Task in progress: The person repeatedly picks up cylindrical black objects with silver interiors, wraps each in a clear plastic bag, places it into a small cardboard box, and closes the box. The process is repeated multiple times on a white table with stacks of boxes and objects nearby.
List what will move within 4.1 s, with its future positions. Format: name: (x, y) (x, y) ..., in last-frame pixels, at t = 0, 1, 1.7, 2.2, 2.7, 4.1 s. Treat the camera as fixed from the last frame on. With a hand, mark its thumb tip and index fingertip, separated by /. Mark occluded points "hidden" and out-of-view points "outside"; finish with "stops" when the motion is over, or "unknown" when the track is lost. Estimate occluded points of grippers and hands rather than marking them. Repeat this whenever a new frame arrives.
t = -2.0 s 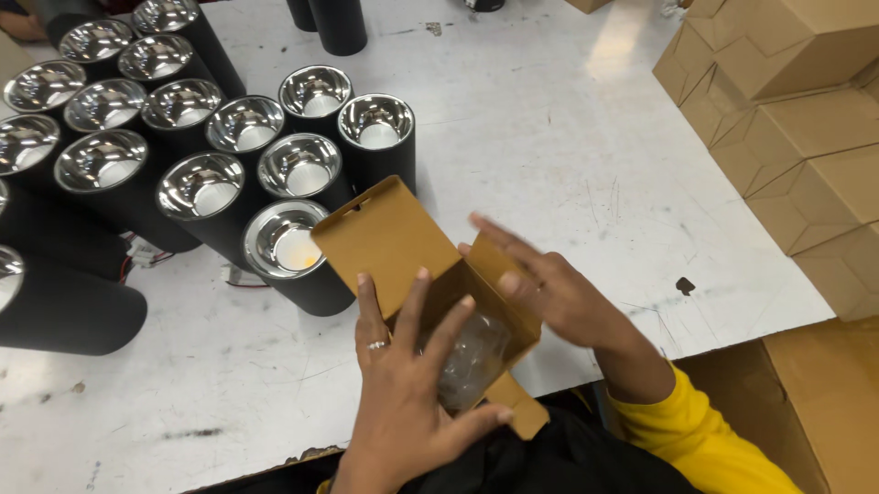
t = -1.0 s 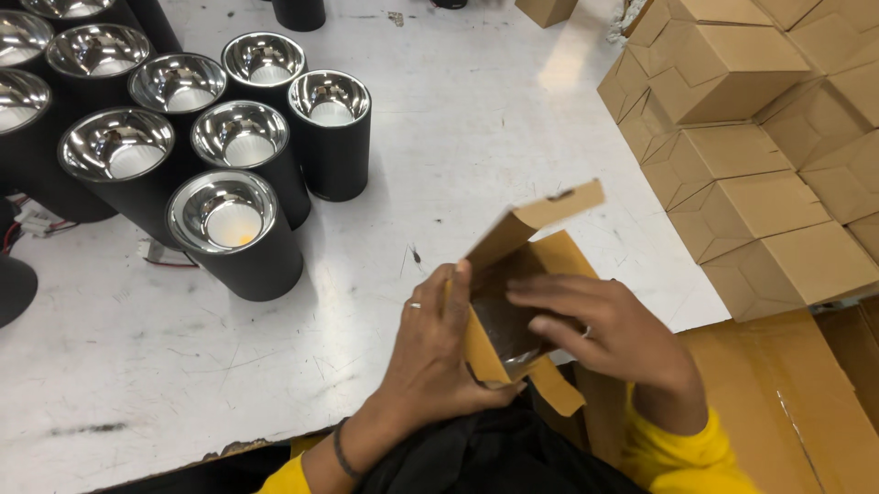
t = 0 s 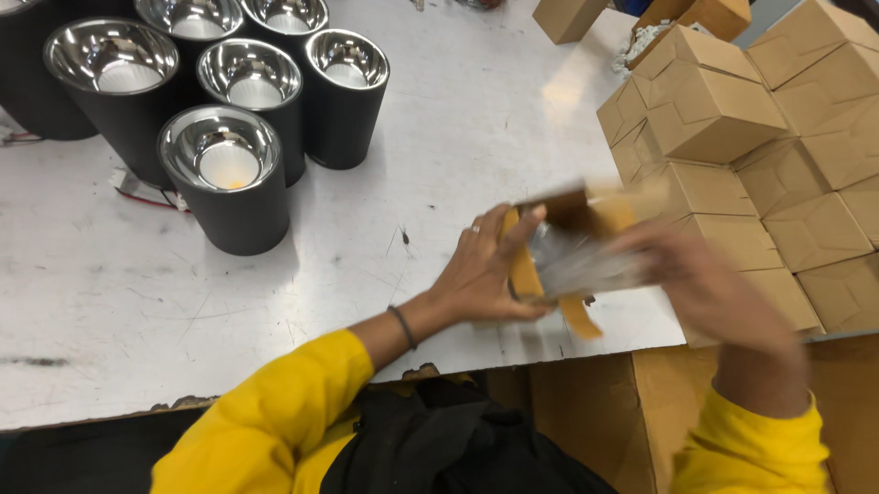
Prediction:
small brown cardboard box: (556, 261) (565, 239) stops
clear plastic bag: (577, 263) (432, 383) (254, 213) (380, 261) (421, 281) (428, 264)
black cylindrical lamp with silver interior: (229, 178) (229, 178) (229, 178) (378, 269) (416, 279) (417, 266)
left hand: (548, 314)/(540, 208) (430, 271)/(426, 264) (144, 142)/(150, 150) (319, 258)/(318, 257) (405, 347)/(378, 233) (274, 220)/(274, 183)
right hand: (659, 280)/(613, 254) (514, 275)/(472, 251) (326, 122)/(305, 136) (410, 258)/(405, 238) (468, 353)/(483, 239) (589, 275)/(628, 245)

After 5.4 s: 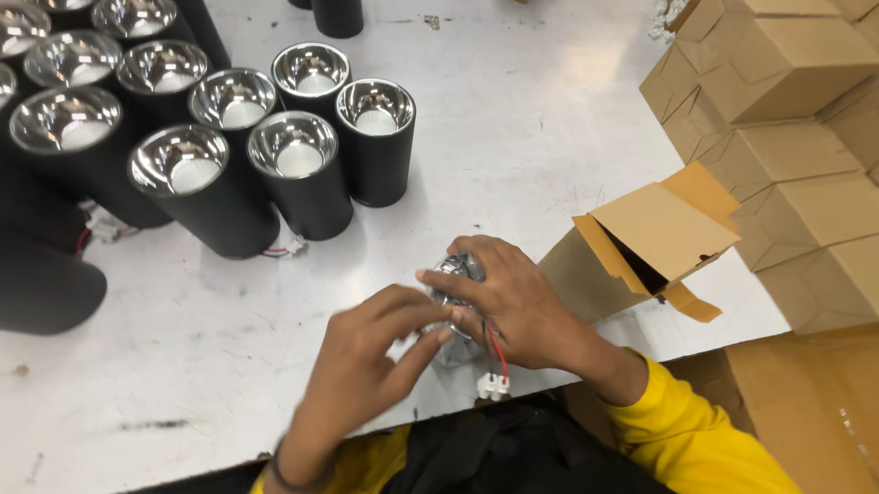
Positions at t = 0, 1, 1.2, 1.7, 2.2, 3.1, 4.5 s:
small brown cardboard box: (629, 254) (690, 254) (694, 251) (565, 187) (499, 282) (483, 306) (487, 305)
clear plastic bag: (456, 309) (492, 338) (515, 340) (626, 373) (690, 222) (485, 336) (503, 336)
black cylindrical lamp with silver interior: (456, 313) (489, 332) (511, 334) (629, 376) (696, 228) (485, 336) (504, 337)
left hand: (449, 338)/(444, 319) (645, 296)/(660, 285) (651, 282)/(665, 242) (520, 180)/(496, 113) (450, 271)/(442, 198) (420, 283)/(423, 227) (432, 290)/(428, 239)
right hand: (452, 311)/(423, 270) (507, 383)/(460, 328) (545, 400)/(472, 343) (669, 430)/(650, 326) (690, 381)/(721, 317) (501, 357)/(434, 312) (473, 308)/(438, 281)

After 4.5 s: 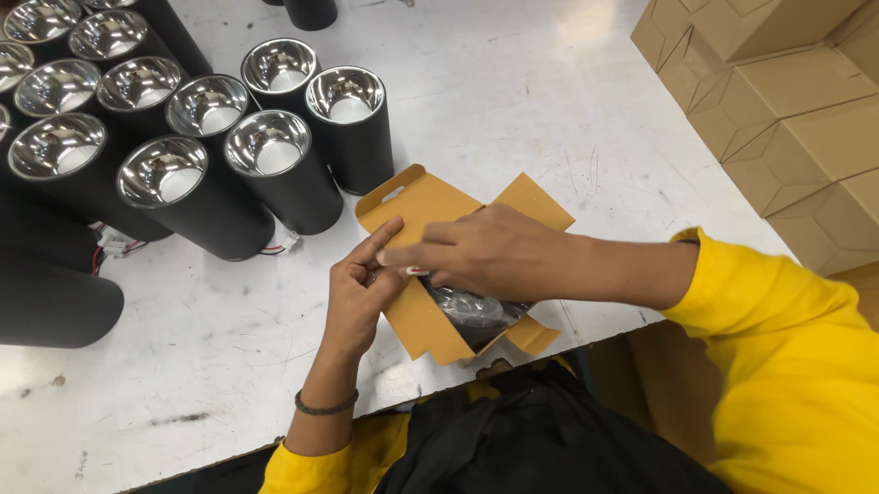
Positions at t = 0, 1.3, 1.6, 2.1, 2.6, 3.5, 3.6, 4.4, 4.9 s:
small brown cardboard box: (464, 281) (450, 295) (455, 285) (458, 277) (469, 290) (473, 281) (471, 280) (460, 275) (462, 255)
clear plastic bag: (474, 310) (453, 302) (450, 316) (451, 296) (462, 301) (485, 265) (485, 264) (485, 294) hidden
black cylindrical lamp with silver interior: (474, 310) (453, 302) (450, 316) (451, 296) (462, 304) (485, 268) (486, 266) (485, 294) hidden
left hand: (404, 271)/(398, 221) (479, 395)/(350, 320) (484, 344)/(419, 286) (487, 340)/(413, 296) (490, 347)/(413, 288) (507, 345)/(478, 300) (509, 348)/(487, 303) (447, 266)/(430, 218) (464, 299)/(440, 257)
right hand: (441, 284)/(401, 261) (449, 290)/(414, 271) (419, 297)/(404, 264) (435, 296)/(414, 266) (433, 282)/(416, 256) (473, 283)/(436, 198) (476, 287)/(436, 198) (514, 296)/(553, 229) (480, 309)/(517, 244)

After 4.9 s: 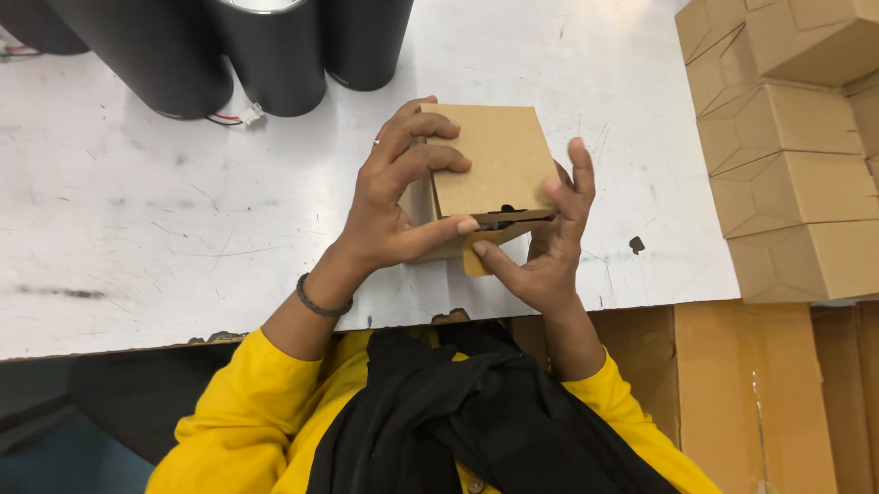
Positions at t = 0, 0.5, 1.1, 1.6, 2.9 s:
left hand: (474, 226)/(460, 173) (465, 230)/(464, 190) (458, 211)/(480, 185) (467, 219)/(481, 181) (493, 246)/(486, 171)
right hand: (477, 243)/(553, 182) (487, 230)/(529, 211) (505, 242)/(523, 251) (499, 226)/(531, 211) (870, 73)/outside

